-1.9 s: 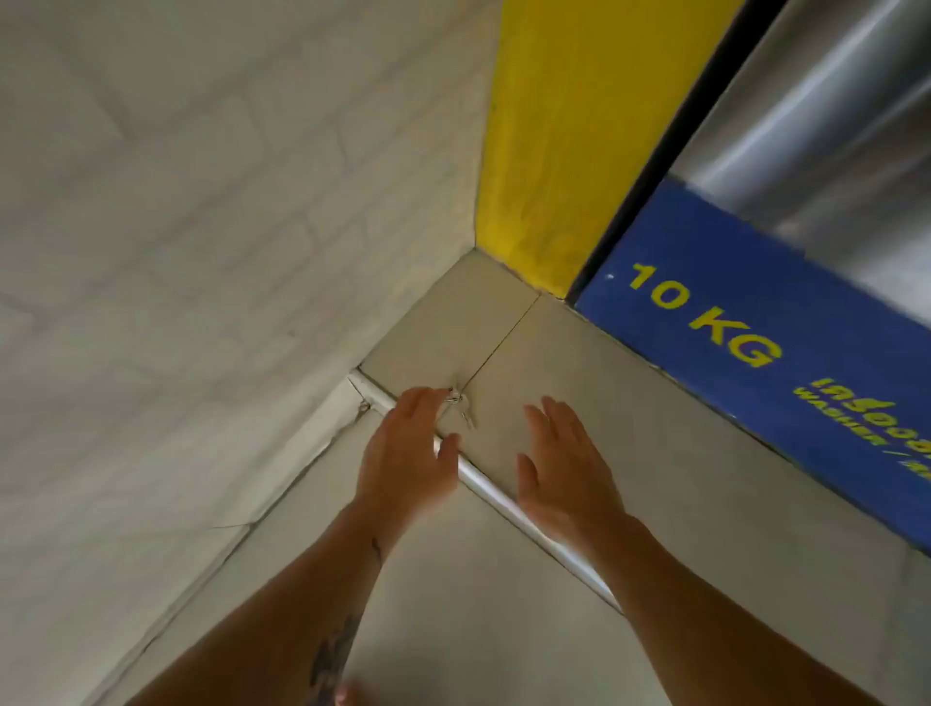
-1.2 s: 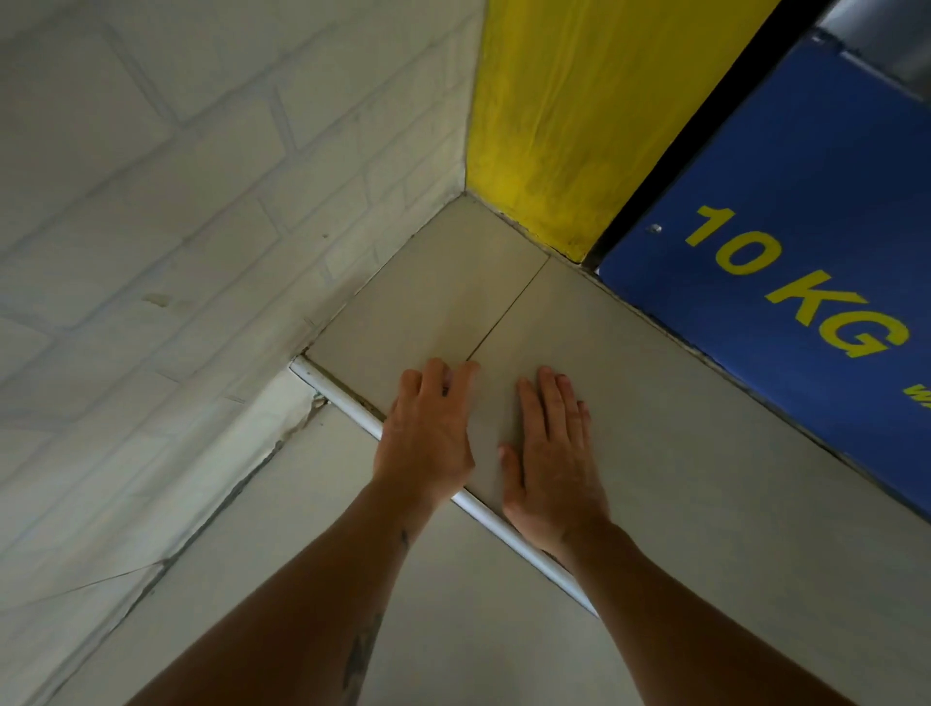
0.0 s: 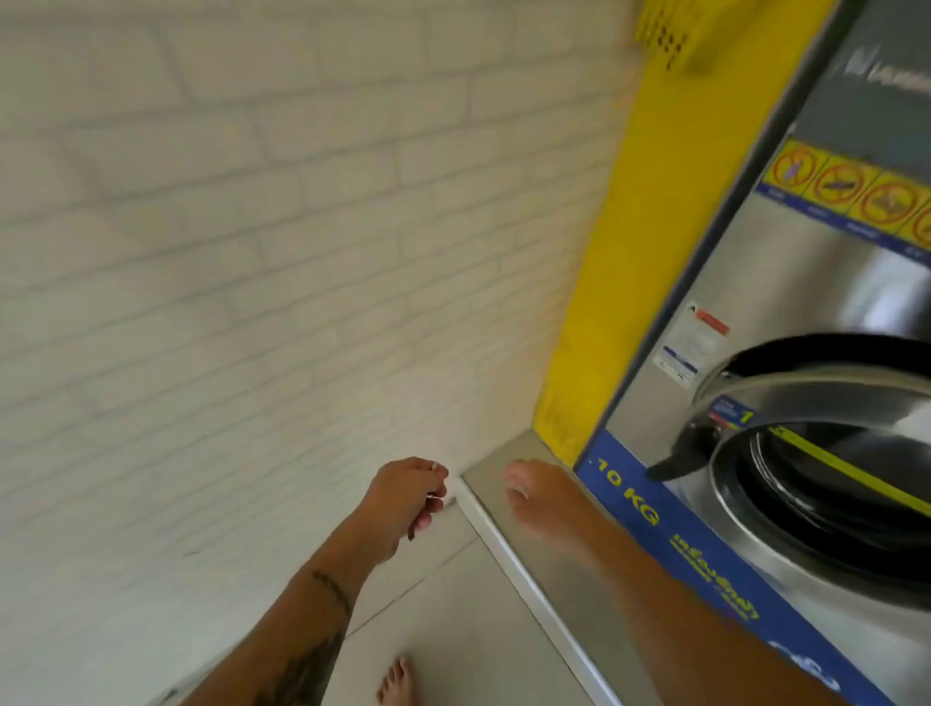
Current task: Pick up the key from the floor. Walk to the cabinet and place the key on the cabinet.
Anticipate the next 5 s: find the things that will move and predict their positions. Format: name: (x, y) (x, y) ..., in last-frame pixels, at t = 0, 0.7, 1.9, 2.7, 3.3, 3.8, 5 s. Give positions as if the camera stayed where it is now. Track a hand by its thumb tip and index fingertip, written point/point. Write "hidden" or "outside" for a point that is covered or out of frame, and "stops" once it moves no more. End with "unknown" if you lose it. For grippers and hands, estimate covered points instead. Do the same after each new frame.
right hand: (512, 493)/(505, 488) outside unknown

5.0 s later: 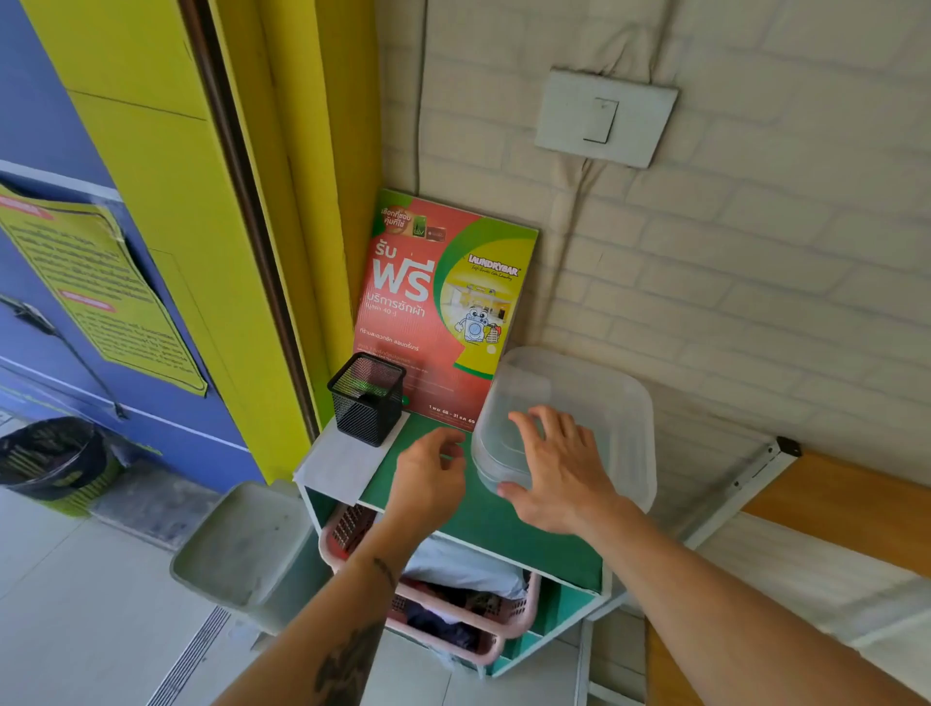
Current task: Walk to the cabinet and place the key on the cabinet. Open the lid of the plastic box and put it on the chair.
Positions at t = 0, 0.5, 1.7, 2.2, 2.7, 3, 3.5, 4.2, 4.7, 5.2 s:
clear plastic lid: (570, 422) (568, 423) (570, 425) (567, 423) (569, 417) (610, 419) (796, 536) (765, 696) outside outside
left hand: (456, 461)/(463, 442) (475, 460)/(484, 432) (461, 452)/(476, 431) (517, 416)/(503, 380) (533, 418)/(512, 377) (581, 427)/(564, 376) (821, 564)/(786, 491) (796, 705)/(767, 650) outside/(717, 676) (757, 684)/(763, 658)
right hand: (498, 481)/(516, 411) (497, 477)/(518, 423) (507, 463)/(523, 412) (619, 437)/(655, 410) (617, 426)/(652, 402) (680, 448)/(717, 415) (919, 606)/outside outside outside outside/(839, 679)

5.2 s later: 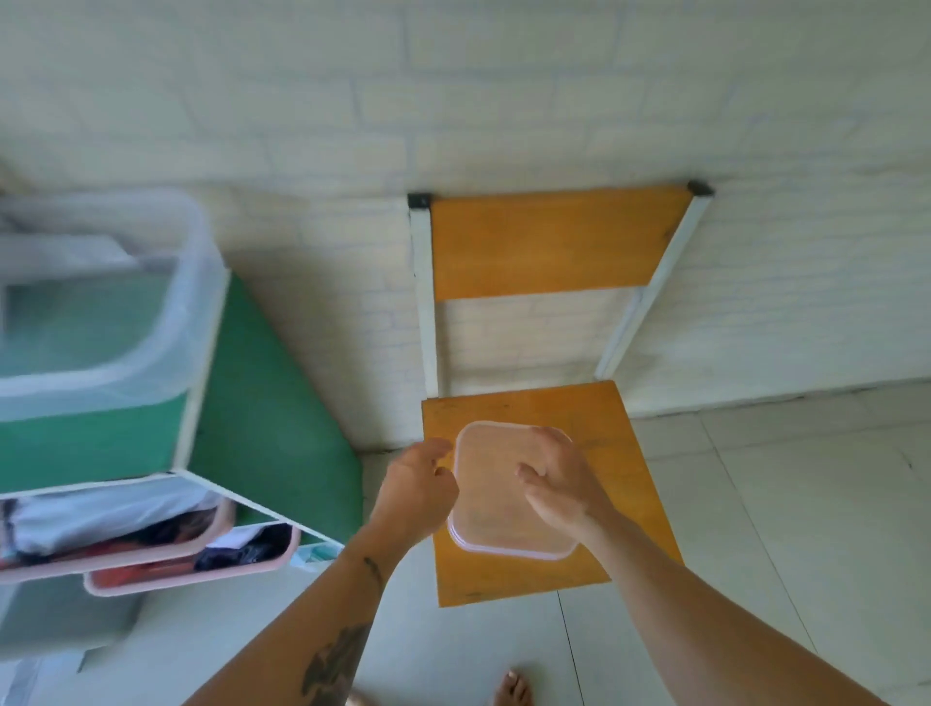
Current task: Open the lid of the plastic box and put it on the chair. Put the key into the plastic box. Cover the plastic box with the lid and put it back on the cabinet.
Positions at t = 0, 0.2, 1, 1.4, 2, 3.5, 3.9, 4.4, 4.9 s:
small bunch of metal keys: outside outside outside hidden hidden (99, 303) (107, 311) (117, 321) (117, 321)
left hand: (431, 468)/(450, 439) (378, 437)/(412, 406) outside outside outside outside/(39, 265) outside/(23, 252) (382, 401)/(413, 381) (490, 497)/(471, 459)
right hand: (518, 459)/(529, 421) (482, 413)/(496, 363) (64, 323)/(121, 262) (80, 334)/(139, 273) (106, 318)/(162, 264) (101, 321)/(156, 262) (112, 299)/(180, 243) (495, 425)/(518, 401) (556, 505)/(560, 496)

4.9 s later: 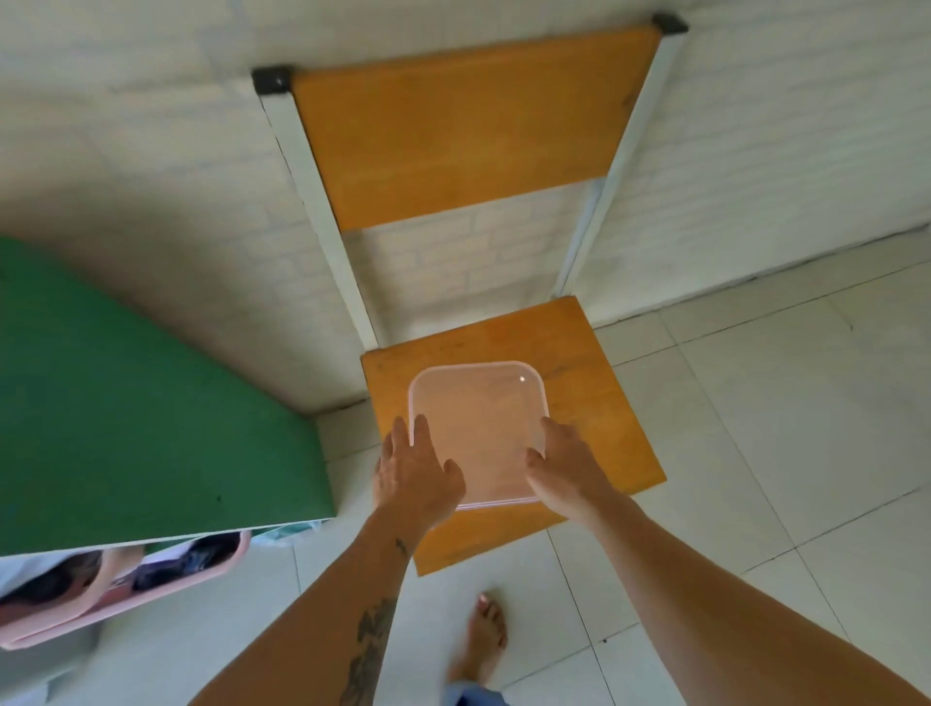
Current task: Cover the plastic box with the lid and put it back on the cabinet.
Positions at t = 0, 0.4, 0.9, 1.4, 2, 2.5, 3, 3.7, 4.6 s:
clear plastic lid: (479, 434) (479, 432) (479, 430) (445, 332) outside outside outside outside outside
left hand: (451, 457)/(423, 415) (447, 462)/(427, 422) (435, 450)/(422, 408) (332, 365)/(316, 276) unknown
right hand: (528, 450)/(531, 436) (511, 448)/(526, 413) (512, 434)/(529, 408) (538, 359)/(555, 302) outside outside outside outside outside

